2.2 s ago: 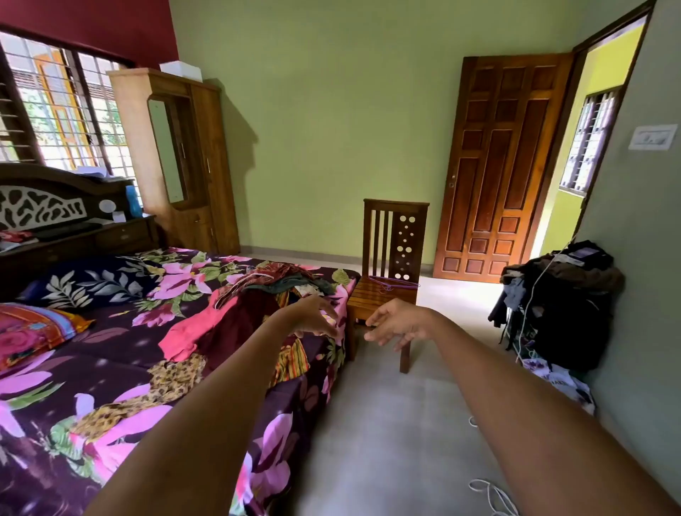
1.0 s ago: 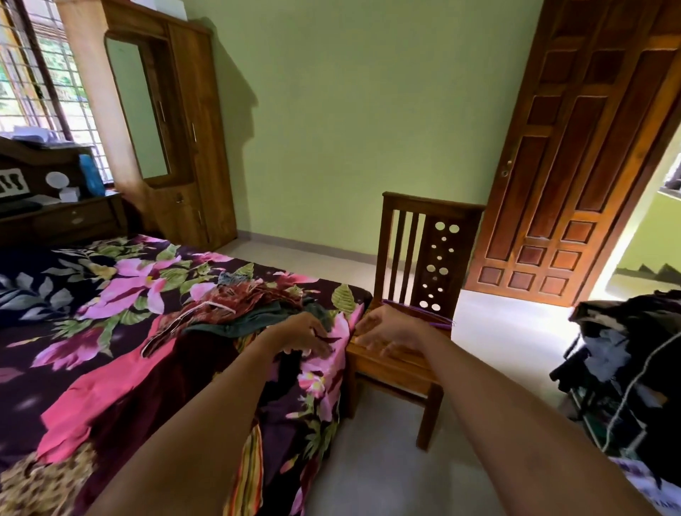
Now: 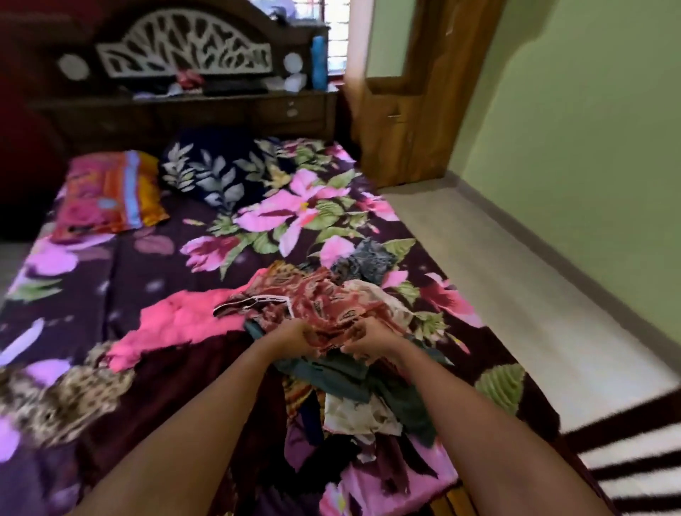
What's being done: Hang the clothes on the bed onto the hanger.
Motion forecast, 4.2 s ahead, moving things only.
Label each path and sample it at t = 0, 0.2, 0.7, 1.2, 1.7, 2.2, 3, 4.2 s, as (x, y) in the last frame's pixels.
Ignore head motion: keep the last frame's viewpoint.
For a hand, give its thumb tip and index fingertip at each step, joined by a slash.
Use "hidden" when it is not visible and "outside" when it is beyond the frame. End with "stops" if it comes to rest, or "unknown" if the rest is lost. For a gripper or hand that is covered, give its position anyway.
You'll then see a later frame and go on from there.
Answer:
red paisley top: (325, 300) (325, 300) (325, 300) (306, 316) (350, 295) (444, 291) (486, 280) (487, 411)
left hand: (317, 353)/(314, 345) (299, 356)/(294, 347) (291, 335)/(290, 332) (295, 277)/(296, 267) (350, 192)/(348, 185) (438, 246)/(441, 228) (501, 194)/(479, 206) (607, 241)/(587, 249)
right hand: (341, 349)/(347, 340) (325, 341)/(328, 332) (321, 334)/(312, 318) (304, 267)/(302, 266) (363, 182)/(363, 188) (637, 63)/(584, 90) (599, 139)/(593, 149) outside

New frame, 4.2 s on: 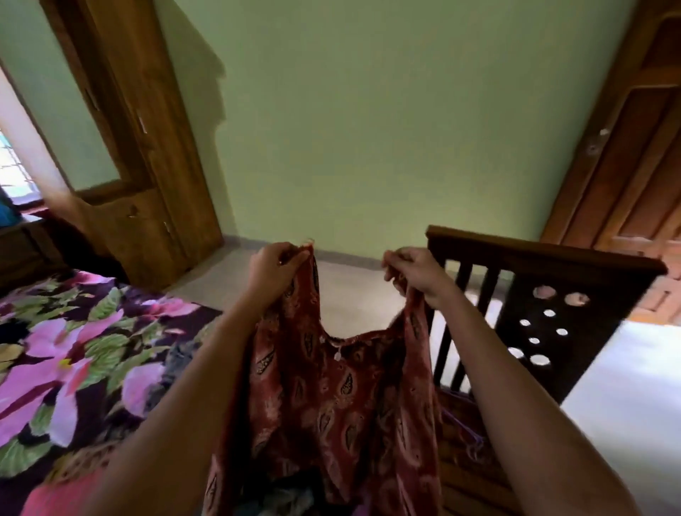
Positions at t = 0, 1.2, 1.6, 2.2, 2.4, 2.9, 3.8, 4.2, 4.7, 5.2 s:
red paisley top: (340, 415) (426, 438) (425, 438) (423, 436) (423, 439) (424, 441) (423, 436) stops
purple hanger: hidden (485, 411) (483, 413) (500, 407) (510, 410) (502, 411) (494, 413) (493, 414) (486, 406) (485, 405)
purple hanger: hidden (484, 416) (484, 416) (488, 409) (486, 406) (488, 406) (471, 423) stops
left hand: (304, 251)/(301, 261) (425, 374)/(419, 378) (424, 374)/(418, 375) (421, 362)/(415, 361) (420, 361)/(413, 358) (425, 361)/(418, 359) (425, 362)/(419, 362) (423, 362)/(417, 361) (424, 365)/(417, 364) (429, 366)/(421, 367)
right hand: (386, 254)/(385, 268) (484, 439)/(481, 434) (490, 442)/(480, 423) (486, 417)/(474, 413) (486, 416)/(479, 411) (489, 408)/(484, 403) (482, 391)/(477, 393) (480, 390)/(476, 389) (488, 401)/(481, 390) (490, 395)/(480, 393)

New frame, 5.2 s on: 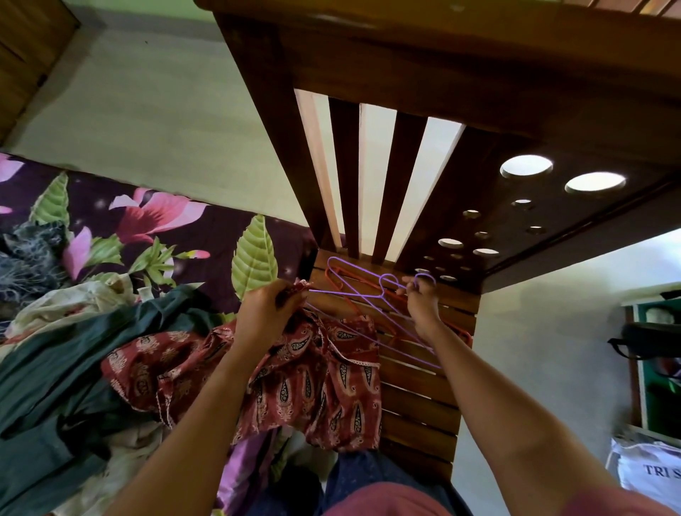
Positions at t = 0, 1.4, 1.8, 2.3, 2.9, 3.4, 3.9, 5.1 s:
red paisley top: (289, 383) (286, 381) (279, 388) (273, 401) (281, 395) (304, 391) (305, 388) (277, 354)
purple hanger: (402, 296) (420, 270) (432, 283) (443, 315) (392, 295) (368, 301) (375, 296) (409, 297)
purple hanger: (375, 319) (370, 310) (364, 311) (376, 326) (344, 311) (331, 310) (332, 300) (335, 281)
left hand: (302, 289)/(293, 287) (284, 287)/(281, 280) (264, 283)/(259, 289) (262, 296)/(260, 295) (294, 295)/(288, 286) (321, 291)/(320, 270) (305, 294)/(312, 287) (355, 293)/(353, 272)
right hand: (410, 284)/(399, 281) (405, 285)/(398, 257) (385, 265)/(380, 261) (415, 282)/(416, 279) (398, 279)/(394, 271) (375, 280)/(366, 271) (385, 270)/(379, 264) (409, 283)/(407, 274)

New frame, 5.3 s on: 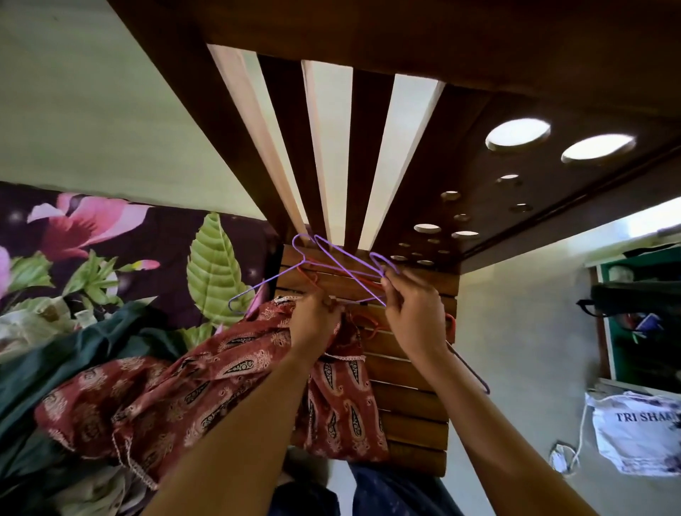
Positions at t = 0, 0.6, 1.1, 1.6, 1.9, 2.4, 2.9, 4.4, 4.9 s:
red paisley top: (250, 372) (241, 380) (174, 484) outside outside outside outside outside outside
purple hanger: (385, 291) (378, 301) (274, 346) (69, 423) (33, 451) (22, 433) outside outside outside
left hand: (339, 307)/(332, 299) (298, 314)/(301, 305) (68, 342)/(65, 309) outside outside outside outside unknown
right hand: (383, 282)/(381, 269) (379, 302)/(377, 286) (204, 301)/(213, 277) outside outside outside outside (58, 430)/(64, 416) (154, 367)/(147, 343)

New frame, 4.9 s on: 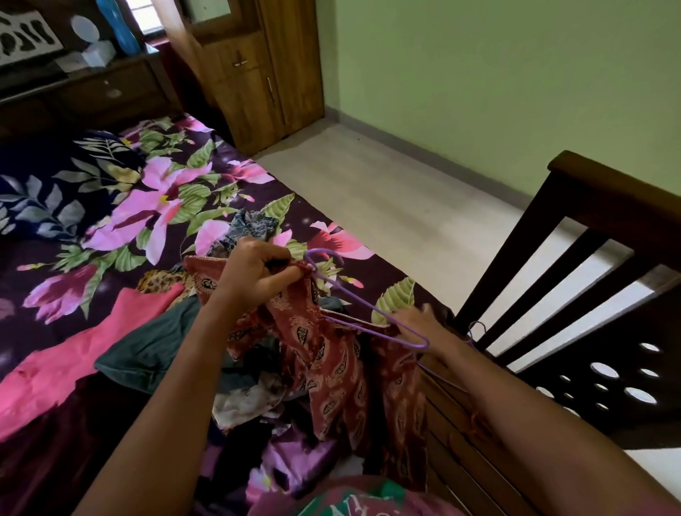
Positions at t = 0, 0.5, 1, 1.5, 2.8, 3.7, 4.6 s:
red paisley top: (340, 372) (353, 370) (357, 372) (356, 382) (304, 319) (273, 288) outside
purple hanger: (330, 298) (330, 292) (329, 292) (334, 296) (347, 184) (388, 101) (331, 139)
left hand: (304, 264)/(291, 276) (309, 260)/(291, 271) (309, 261)/(293, 267) (315, 266)/(298, 276) (308, 141)/(296, 165) (293, 47)/(274, 83) (207, 101)/(222, 124)
right hand: (387, 332)/(384, 319) (434, 328)/(431, 318) (433, 327)/(456, 334) (446, 345)/(462, 331) (415, 156)/(400, 147) (422, 41)/(429, 73) (337, 83)/(348, 96)

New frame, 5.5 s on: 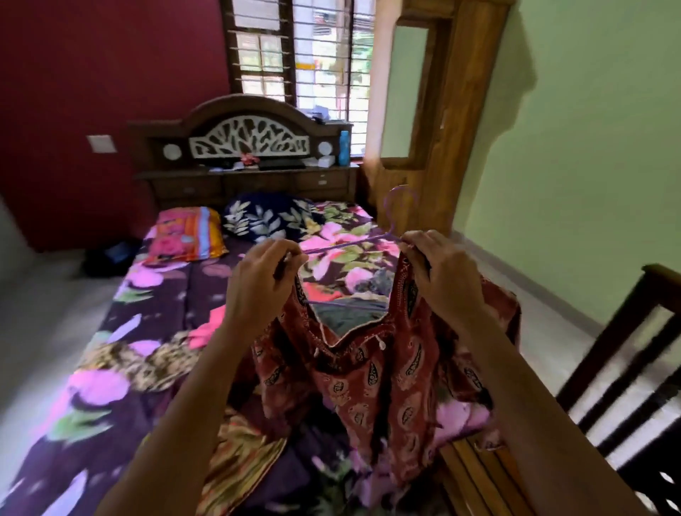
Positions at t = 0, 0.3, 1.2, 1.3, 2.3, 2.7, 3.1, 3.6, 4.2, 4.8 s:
red paisley top: (367, 383) outside outside outside (152, 388) (152, 388) hidden hidden hidden hidden
purple hanger: (385, 266) (233, 299) (86, 438) (92, 437) (103, 428) (103, 428) hidden hidden hidden hidden
dark green garment: (349, 314) (349, 314) (349, 314) (349, 314) (349, 314) (349, 314) (349, 314) (349, 314) (377, 336) (401, 298)
left hand: (304, 255)/(297, 254) (76, 297)/(76, 300) outside (7, 432)/(14, 428) (254, 355)/(256, 354) (342, 353)/(341, 352) (367, 332)/(364, 333) (358, 321)/(357, 321) (369, 283)/(374, 282) (417, 207)/(413, 207)
right hand: (403, 241)/(402, 235) (229, 268)/(233, 258) (82, 413)/(85, 416) (89, 414)/(96, 407) (268, 366)/(277, 358) (368, 360)/(373, 354) (384, 337)/(389, 336) (371, 330)/(383, 321) (390, 270)/(388, 272) (418, 213)/(419, 210)

